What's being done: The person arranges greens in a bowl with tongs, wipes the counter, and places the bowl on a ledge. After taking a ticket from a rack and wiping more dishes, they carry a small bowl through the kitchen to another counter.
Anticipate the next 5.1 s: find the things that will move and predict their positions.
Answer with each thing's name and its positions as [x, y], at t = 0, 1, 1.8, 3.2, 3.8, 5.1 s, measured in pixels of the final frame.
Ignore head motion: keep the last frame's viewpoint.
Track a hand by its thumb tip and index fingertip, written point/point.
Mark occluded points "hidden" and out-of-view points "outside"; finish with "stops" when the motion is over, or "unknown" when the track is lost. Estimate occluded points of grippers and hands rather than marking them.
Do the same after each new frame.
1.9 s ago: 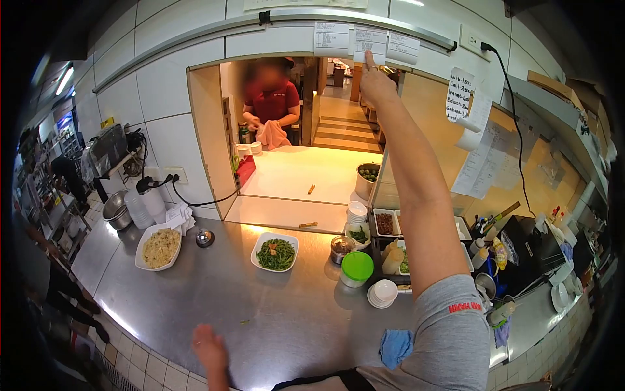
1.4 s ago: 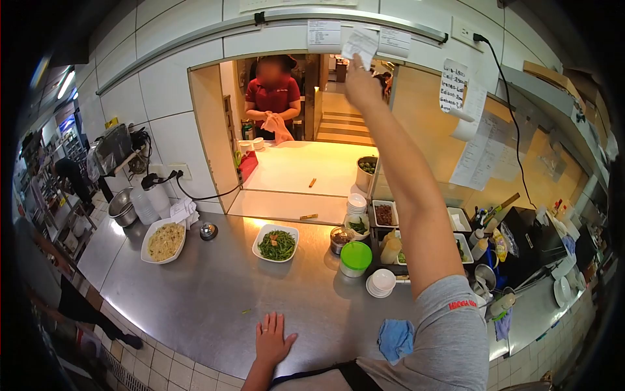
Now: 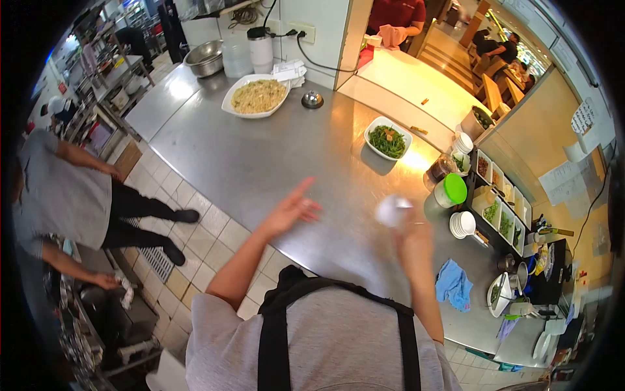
white paper order ticket: [393, 210] [353, 181] [292, 56] [289, 72] stops
white bowl full of cooked greens with garnish: [388, 139] [388, 139] [388, 139] [390, 122] [402, 102] [402, 102]
left hand: [303, 200]/[307, 184] [327, 140]/[355, 150] [291, 59]/[291, 51] [375, 126]/[376, 118] [386, 126]/[388, 122] [367, 150]/[370, 147]
right hand: [399, 232]/[410, 209] [345, 218]/[351, 198] [360, 234]/[370, 216] [363, 231]/[373, 216] [365, 230]/[375, 216] [366, 234]/[373, 221]

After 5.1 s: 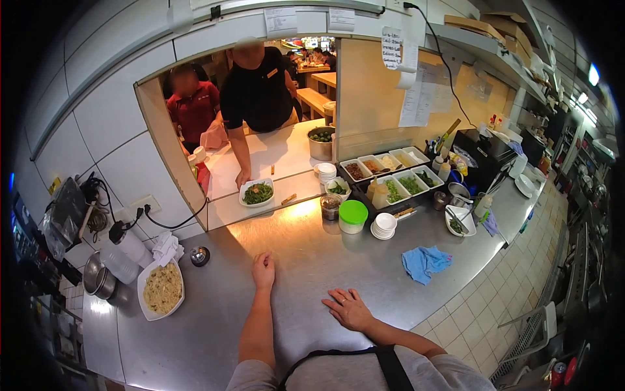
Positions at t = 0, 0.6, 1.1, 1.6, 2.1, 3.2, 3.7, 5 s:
blue wiping cloth: [425, 263] [425, 263] [426, 262] [428, 262] [438, 242] [434, 281] [453, 261] [452, 255]
wooden clothespin: [288, 199] [288, 199] [288, 199] [288, 199] [288, 199] [288, 199] [288, 196] [308, 231]
left hand: [270, 259]/[269, 253] [262, 295]/[261, 290] [261, 314]/[250, 310] [266, 306]/[251, 306] [266, 305]/[251, 304] [274, 275]/[261, 271] [289, 197]/[283, 192] [314, 238]/[314, 237]
right hand: [332, 313]/[326, 301] [363, 314]/[355, 309] [419, 268]/[416, 256] [422, 264]/[418, 258] [447, 232]/[444, 227] [441, 292]/[435, 284] [448, 266]/[448, 255] [451, 261]/[450, 248]

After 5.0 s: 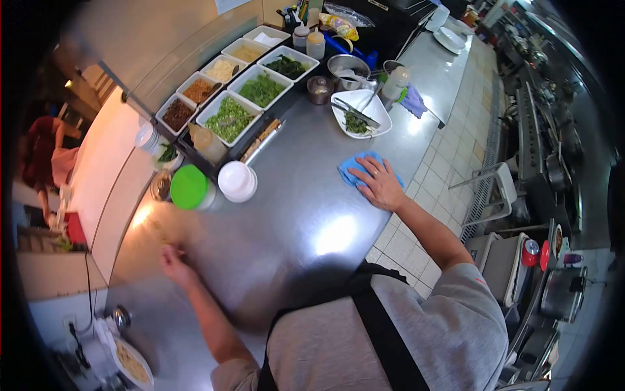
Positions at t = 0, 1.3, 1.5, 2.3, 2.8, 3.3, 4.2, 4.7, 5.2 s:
wooden clothespin: [162, 238] [406, 212] [405, 213] [406, 190] [401, 188] hidden hidden hidden hidden
wooden clothespin: hidden hidden hidden hidden hidden [359, 284] [376, 259] [399, 219] [396, 221]
left hand: [170, 246]/[171, 242] [350, 282]/[344, 279] [355, 285]/[349, 282] [361, 289]/[356, 286] [364, 291]/[359, 288] [358, 289]/[352, 288] [356, 288]/[350, 287] [358, 289]/[352, 289] [352, 292]/[345, 291]
right hand: [362, 187]/[354, 169] [418, 216]/[409, 214] [417, 217]/[409, 213] [416, 197]/[408, 193] [411, 194]/[404, 190] [393, 225]/[388, 230] [384, 262]/[383, 260] [402, 225]/[395, 225] [399, 225]/[394, 228]

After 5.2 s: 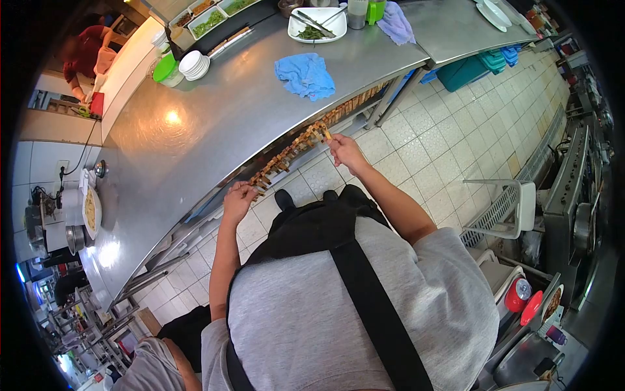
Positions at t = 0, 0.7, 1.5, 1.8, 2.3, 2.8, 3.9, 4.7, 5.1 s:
blue wiping cloth: [305, 75] [305, 75] [305, 75] [301, 70] [255, 56] [250, 60] stops
white square bowl with scraps of greens: [316, 25] [316, 25] [316, 25] [316, 25] [316, 25] [316, 27] [293, 33] [295, 40] [305, 50]
metal tongs: [312, 23] [312, 23] [312, 23] [312, 23] [306, 7] outside stops
thin metal spoon: [332, 16] [332, 16] [332, 16] [332, 16] hidden hidden [303, 29] outside hidden
left hand: [255, 192]/[254, 192] [255, 192]/[254, 193] [296, 140]/[298, 129] [306, 93]/[309, 80] [264, 58]/[261, 50] [289, 29]/[290, 26] [293, 31]/[291, 23] [272, 42]/[273, 35] [273, 49]/[281, 45]
right hand: [328, 139]/[325, 144] [334, 135]/[330, 137] [352, 185]/[353, 186] [345, 56]/[348, 56] [320, 6]/[318, 3] outside/[317, 2] [322, 20]/[318, 18] outside [319, 2]/[322, 2]

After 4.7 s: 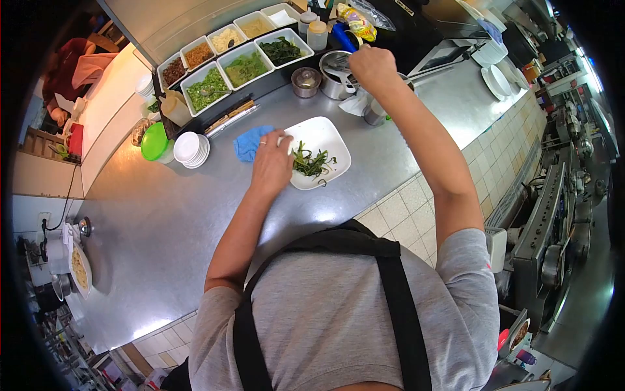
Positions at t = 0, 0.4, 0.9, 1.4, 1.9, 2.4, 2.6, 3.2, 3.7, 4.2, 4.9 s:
white square bowl with scraps of greens: [316, 152] [321, 155] [424, 182] [495, 198] [524, 160] [533, 143] [535, 132] [545, 115] [546, 104] [550, 97] [547, 85]
left hand: [291, 152]/[292, 142] [286, 150]/[295, 142] [401, 182]/[405, 169] [488, 199]/[490, 191] [521, 155]/[520, 149] [531, 140]/[529, 137] [534, 131]/[531, 127] [544, 113]/[542, 112] [547, 104]/[545, 102] [550, 96]/[548, 95] [547, 86]/[546, 84]
right hand: [362, 68]/[361, 66] [359, 126]/[361, 124] [448, 210]/[448, 210] [500, 210]/[501, 204] [538, 169]/[540, 167] [551, 178]/[550, 179] [552, 157]/[551, 158] [531, 168]/[530, 172] [548, 136]/[547, 137] [544, 138]/[543, 140] [553, 92]/[553, 92]

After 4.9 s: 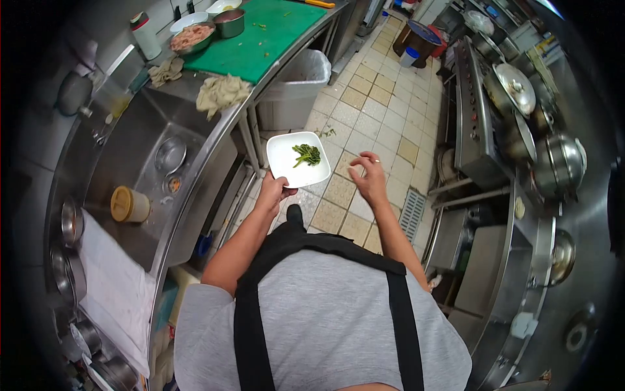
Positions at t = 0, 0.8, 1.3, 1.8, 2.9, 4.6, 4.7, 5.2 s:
white square bowl with scraps of greens: [298, 159] [310, 64] [301, 91] [305, 262] [343, 368] outside outside hidden
left hand: [287, 183]/[284, 170] [311, 70]/[304, 73] [305, 101]/[295, 103] [330, 265]/[315, 273] [345, 366]/[344, 366] outside outside unknown
right hand: [351, 171]/[355, 165] [314, 60]/[312, 54] [335, 87]/[336, 86] [231, 89]/[223, 84] outside outside outside unknown

